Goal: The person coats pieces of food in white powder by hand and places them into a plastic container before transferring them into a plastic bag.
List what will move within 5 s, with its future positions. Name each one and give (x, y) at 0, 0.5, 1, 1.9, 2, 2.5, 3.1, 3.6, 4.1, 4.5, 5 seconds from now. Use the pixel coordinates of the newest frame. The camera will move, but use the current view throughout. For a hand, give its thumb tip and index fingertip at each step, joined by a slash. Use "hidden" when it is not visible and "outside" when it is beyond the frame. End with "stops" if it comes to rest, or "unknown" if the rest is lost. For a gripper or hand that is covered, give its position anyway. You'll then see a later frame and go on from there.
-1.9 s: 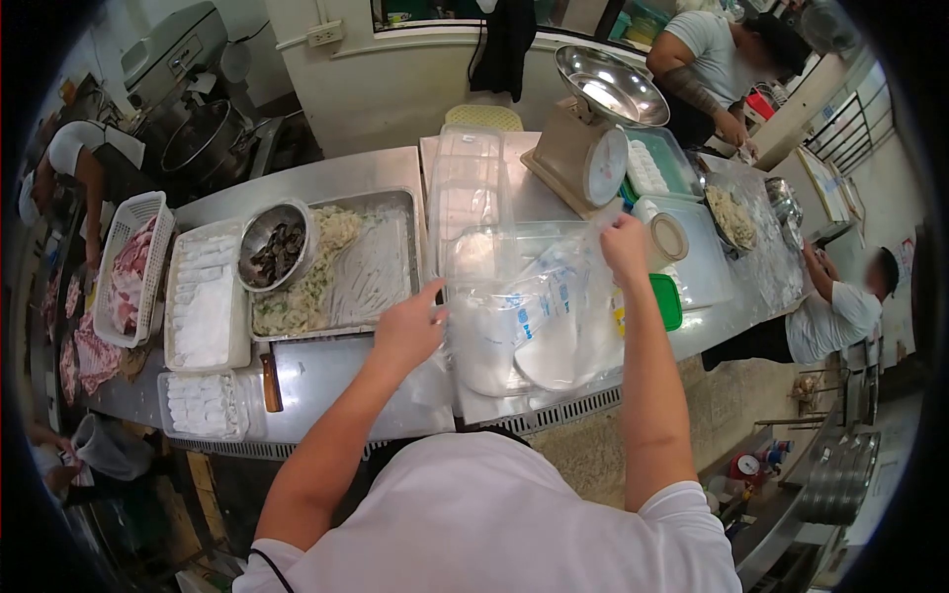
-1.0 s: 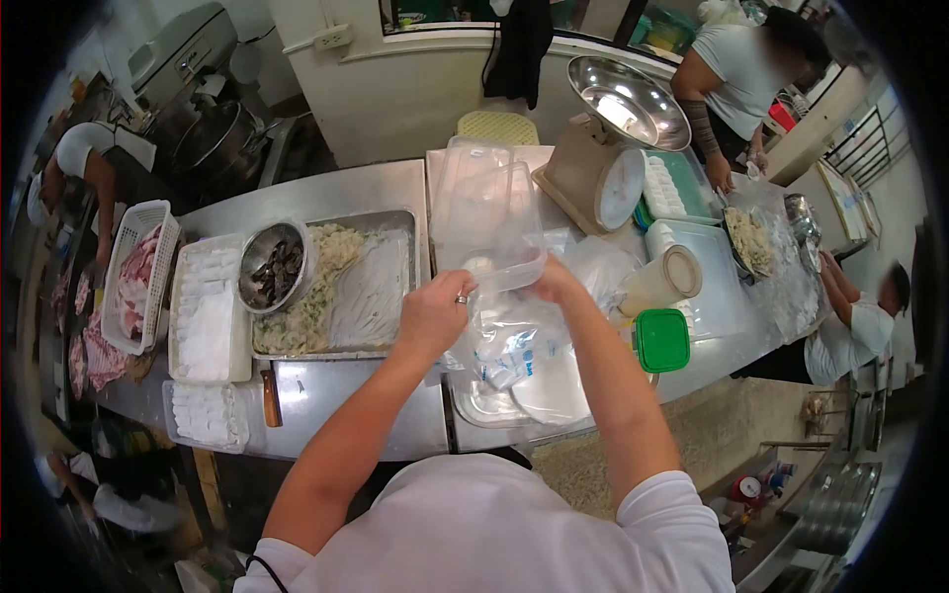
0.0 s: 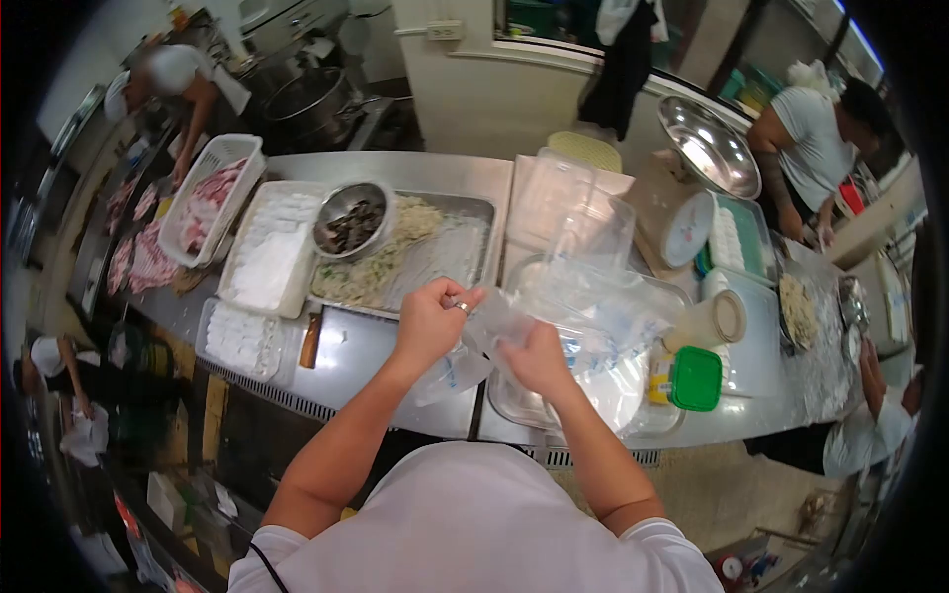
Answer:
clear plastic sheet: (477, 338) (397, 350) (340, 365) (304, 382) (298, 382) (229, 358) (224, 346) (230, 341) (194, 331) (201, 337) (224, 344)
left hand: (477, 295)/(464, 302) (342, 344)/(343, 340) (284, 333)/(291, 335) (273, 366)/(260, 337) (288, 370)/(290, 350) (209, 334)/(211, 336) (203, 330)/(200, 334) (205, 331)/(201, 335) (182, 322)/(184, 322) (168, 298)/(174, 297) (198, 330)/(196, 298)
right hand: (500, 344)/(507, 319) (456, 304)/(441, 307) (413, 329)/(407, 330) (307, 352)/(304, 356) (275, 353)/(279, 354) (261, 347)/(262, 352) (246, 343)/(257, 348) (262, 345)/(274, 346) (203, 329)/(210, 290) (233, 329)/(239, 320) (261, 337)/(263, 329)

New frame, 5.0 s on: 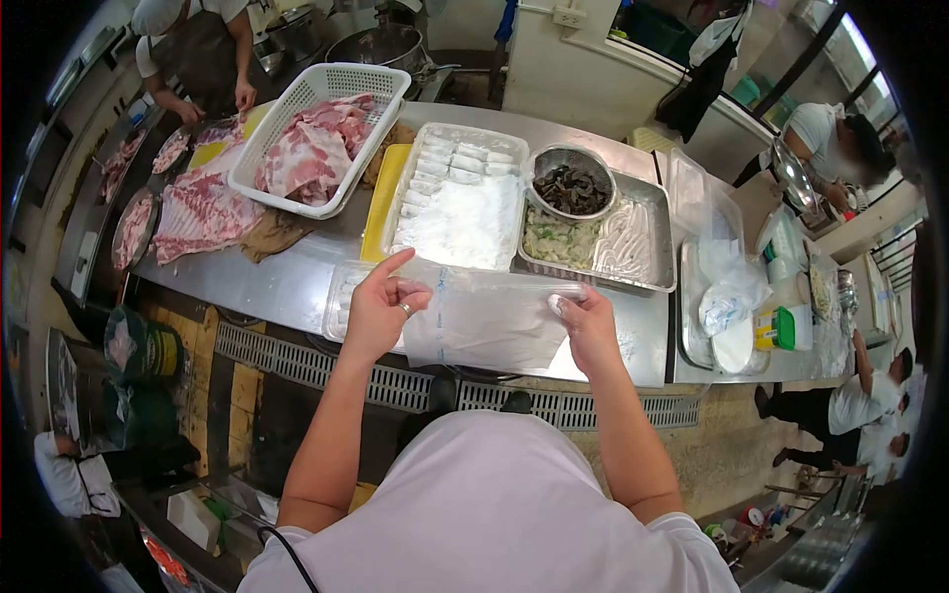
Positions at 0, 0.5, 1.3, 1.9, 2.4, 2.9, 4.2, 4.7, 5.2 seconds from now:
clear plastic sheet: (482, 314) (512, 293) (507, 344) (430, 300) (414, 308) (397, 310) (398, 307) stops
left hand: (427, 297)/(407, 250) (437, 294)/(415, 247) (455, 294)/(466, 290) (382, 297)/(379, 291) (360, 289)/(337, 277) (367, 284)/(349, 263) (382, 309)/(372, 278) (383, 312)/(368, 274) (358, 290)/(343, 266)
right hand: (555, 300)/(553, 290) (586, 304)/(578, 282) (555, 338)/(551, 329) (487, 264)/(483, 264) (474, 294)/(479, 279) (440, 324)/(436, 304) (418, 336)/(415, 299) (422, 340)/(420, 304) (423, 342)/(415, 308)

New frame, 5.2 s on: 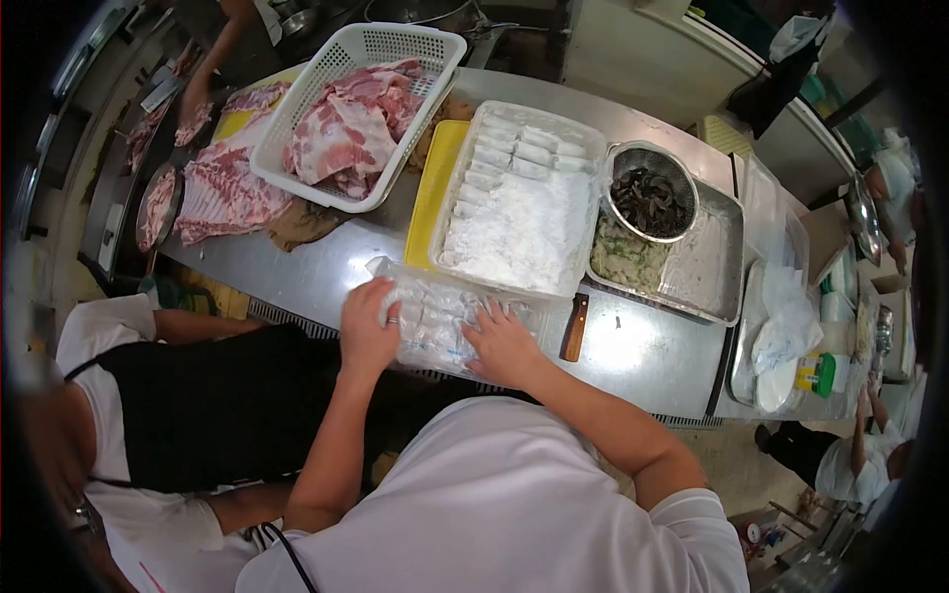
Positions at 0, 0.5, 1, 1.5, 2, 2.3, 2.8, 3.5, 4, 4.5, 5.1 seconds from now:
left hand: (401, 309)/(384, 280) (375, 323)/(357, 316) (436, 327)/(411, 282) (431, 325)/(412, 283) (373, 327)/(352, 310) (373, 315)/(342, 292) (374, 294)/(354, 269) (447, 345)/(423, 286) (445, 344)/(428, 286) (442, 346)/(417, 285) (444, 345)/(418, 286)
right hand: (471, 365)/(465, 325) (469, 361)/(462, 322) (469, 363)/(464, 323) (477, 366)/(474, 327) (464, 365)/(458, 333) (465, 364)/(460, 332) (467, 364)/(461, 331) (550, 330)/(561, 321) (462, 353)/(453, 332) (512, 279)/(514, 274) (479, 201)/(500, 187)

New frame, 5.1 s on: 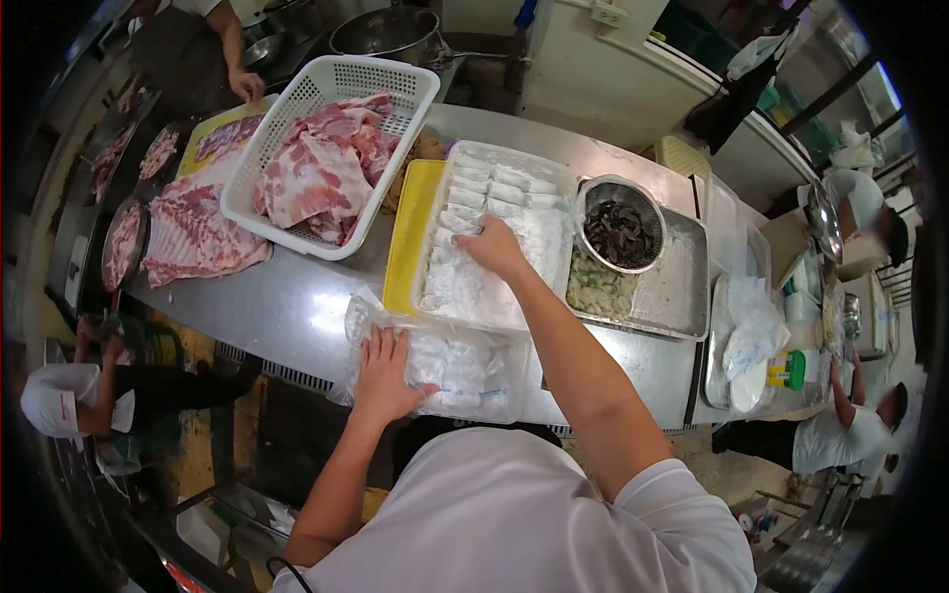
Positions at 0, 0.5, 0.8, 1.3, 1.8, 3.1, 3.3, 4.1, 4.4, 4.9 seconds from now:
bunch of white floured rolls: (467, 230) (507, 262) (477, 270) (490, 266) (518, 273) (513, 285) (458, 326) (373, 332) (372, 331) (380, 334)
left hand: (432, 388)/(402, 331) (430, 386)/(401, 330) (432, 388)/(401, 331) (430, 386)/(402, 331) (429, 388)/(402, 331) (357, 360)/(336, 336) (353, 359)/(326, 337) (355, 361)/(338, 333) (358, 326)/(350, 313) (351, 314)/(336, 303)
right hand: (457, 243)/(475, 228) (512, 272)/(511, 241) (470, 280)/(488, 256) (492, 272)/(503, 251) (526, 284)/(515, 267) (522, 286)/(522, 270) (470, 330)/(463, 311) (389, 356)/(388, 335) (387, 354)/(387, 337) (480, 282)/(484, 261)

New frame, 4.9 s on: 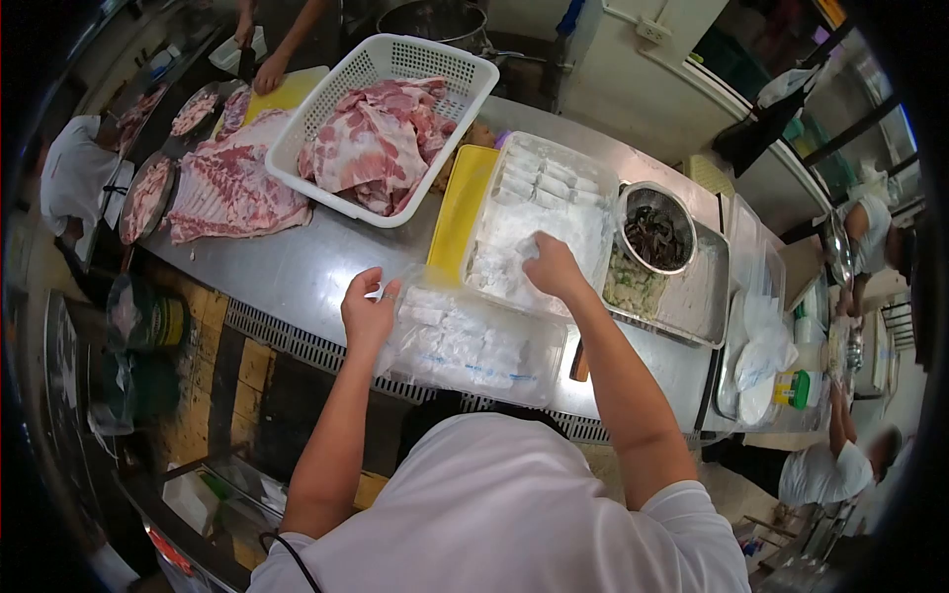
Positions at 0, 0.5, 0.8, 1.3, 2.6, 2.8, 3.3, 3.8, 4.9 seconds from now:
bunch of white floured rolls: (526, 251) (539, 249) (551, 271) (534, 281) (413, 334) (412, 336) (417, 330) stops
bunch of white floured rolls: hidden hidden hidden hidden hidden hidden (480, 260) (532, 263) (562, 255)
left hand: (395, 283)/(379, 272) (392, 300)/(373, 284) (401, 298)/(382, 278) (405, 319)/(394, 295) (395, 358)/(379, 338) (399, 359)/(382, 336) (403, 355)/(380, 331) (403, 354)/(376, 325) (401, 342)/(376, 313)
right hand: (526, 265)/(529, 247) (534, 262)/(539, 245) (552, 275)/(556, 257) (543, 282)/(542, 266) (419, 359)/(419, 333) (422, 362)/(421, 334) (476, 280)/(482, 252) (536, 280)/(538, 266) (556, 265)/(559, 253)

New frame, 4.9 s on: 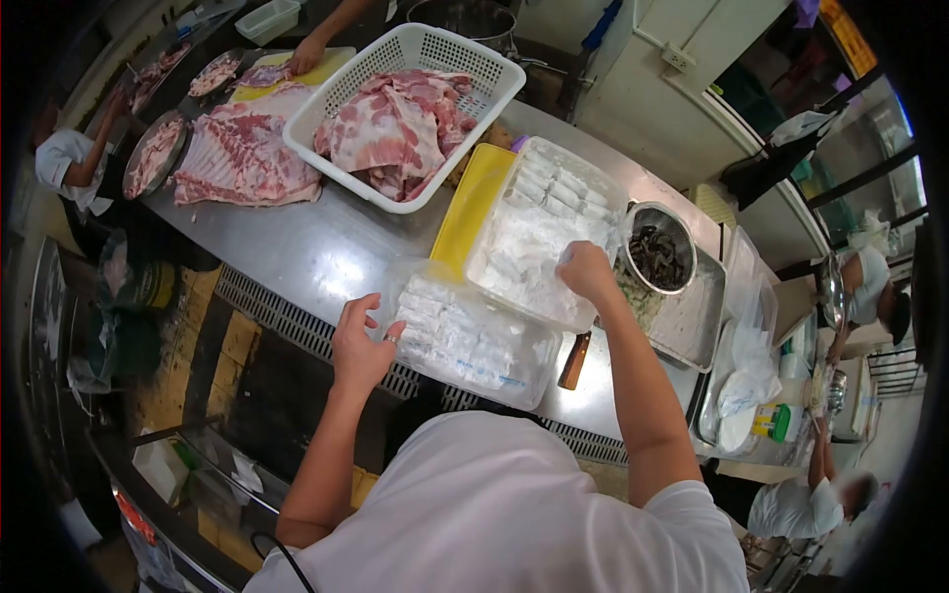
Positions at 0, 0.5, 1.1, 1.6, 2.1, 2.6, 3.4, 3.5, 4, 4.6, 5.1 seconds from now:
bunch of white floured rolls: (566, 262) (560, 266) (417, 350) (405, 344) stops
bunch of white floured rolls: hidden hidden hidden hidden (505, 264) (519, 236) (559, 230) (563, 236) (575, 241) (542, 248) (572, 274)
left hand: (400, 329)/(378, 296) (384, 333)/(364, 303) (376, 332)/(372, 327) (379, 328)/(374, 325) (381, 324)/(376, 318) (387, 313)/(381, 304) (384, 304)/(380, 296) (384, 304)/(380, 295) (380, 309)/(375, 301) (389, 312)/(384, 303) (406, 310)/(401, 301)
right hand: (559, 271)/(563, 260) (558, 269)/(559, 253) (438, 365)/(447, 353) (427, 341)/(419, 327) (415, 354)/(410, 330) (519, 249)/(523, 232) (555, 236)/(554, 224) (563, 242)/(562, 229) (567, 238)/(562, 228) (539, 250)/(551, 230) (576, 278)/(574, 262)

